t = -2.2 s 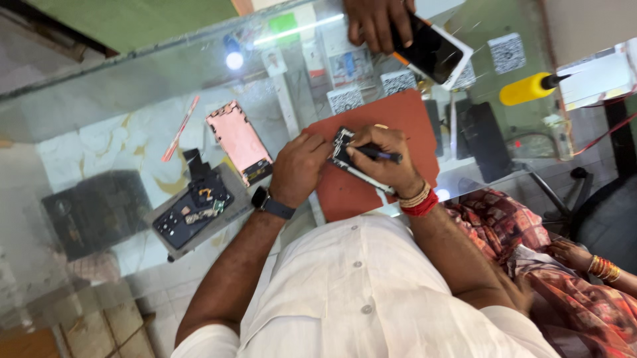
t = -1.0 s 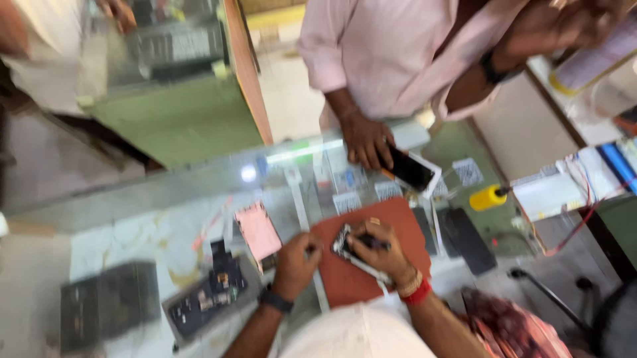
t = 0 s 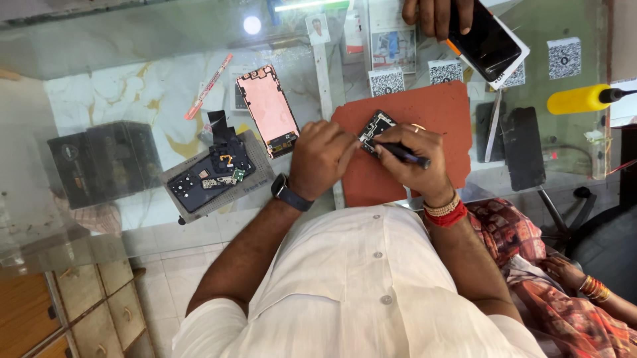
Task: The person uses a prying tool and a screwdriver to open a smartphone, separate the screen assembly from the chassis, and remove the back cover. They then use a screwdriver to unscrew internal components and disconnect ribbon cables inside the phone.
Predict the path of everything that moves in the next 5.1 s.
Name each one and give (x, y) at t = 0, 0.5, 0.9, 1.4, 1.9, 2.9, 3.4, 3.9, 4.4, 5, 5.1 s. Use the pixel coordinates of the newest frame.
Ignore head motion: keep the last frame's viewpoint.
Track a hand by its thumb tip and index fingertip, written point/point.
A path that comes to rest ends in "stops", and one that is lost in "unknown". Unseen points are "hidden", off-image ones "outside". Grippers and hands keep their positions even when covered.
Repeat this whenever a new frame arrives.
dark-handled precision screwdriver: (403, 153) (393, 154) (392, 157) (393, 158) (403, 149) (406, 145) (399, 150) (404, 140) (408, 132) stops
left hand: (360, 145)/(355, 138) (360, 161)/(359, 144) (360, 161)/(359, 145) (358, 149)/(355, 142) (354, 142)/(361, 136) (346, 127)/(344, 123) (356, 136)/(358, 118) (357, 133)/(362, 109) (361, 138)/(366, 122) (359, 125)/(365, 112) (362, 125)/(368, 114)
right hand: (379, 145)/(381, 137) (373, 150)/(378, 144) (372, 151)/(376, 145) (371, 149)/(376, 145) (378, 141)/(385, 138) (380, 134)/(388, 132) (375, 143)/(382, 141) (382, 126)/(389, 123) (387, 120)/(392, 118) (381, 118)/(388, 114) (381, 116)/(388, 113)

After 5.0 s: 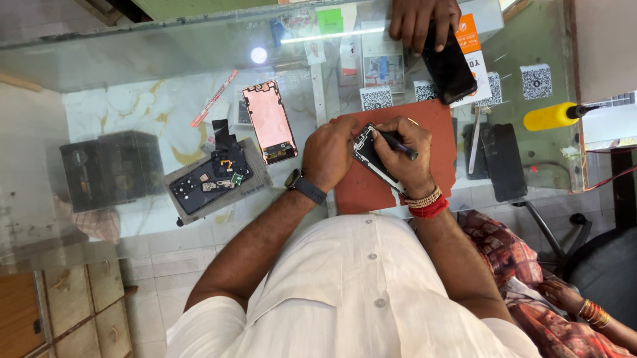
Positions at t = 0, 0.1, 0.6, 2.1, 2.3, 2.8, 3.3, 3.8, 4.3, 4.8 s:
dark-handled precision screwdriver: (397, 144) (396, 143) (400, 143) (390, 157) (389, 166) (388, 165) (388, 166) (389, 169) (382, 174) (377, 181)
left hand: (352, 137)/(357, 125) (355, 137)/(360, 126) (359, 149)/(374, 140) (322, 173)/(321, 166) (339, 184)/(343, 172) (358, 185)/(358, 159) (358, 187)/(359, 160) (358, 187)/(359, 159) (359, 186)/(358, 163) (359, 185)/(356, 165)
right hand: (372, 129)/(379, 126) (372, 128)/(378, 125) (377, 121)/(382, 119) (369, 145)/(375, 142) (367, 157)/(372, 154) (365, 157)/(369, 156) (365, 158)/(370, 155) (365, 159)/(371, 157) (362, 161)/(370, 160) (363, 162)/(366, 161)

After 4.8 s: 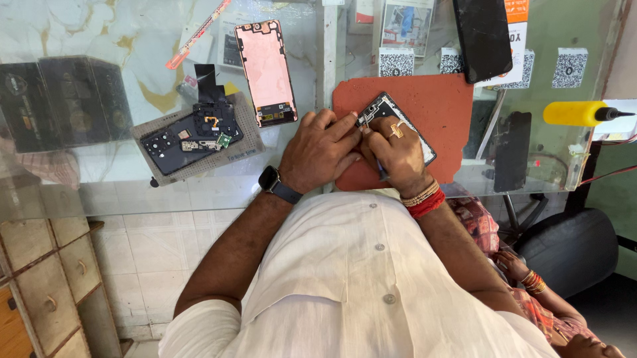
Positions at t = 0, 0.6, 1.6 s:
dark-handled precision screwdriver: (377, 159) (380, 157) (388, 148)

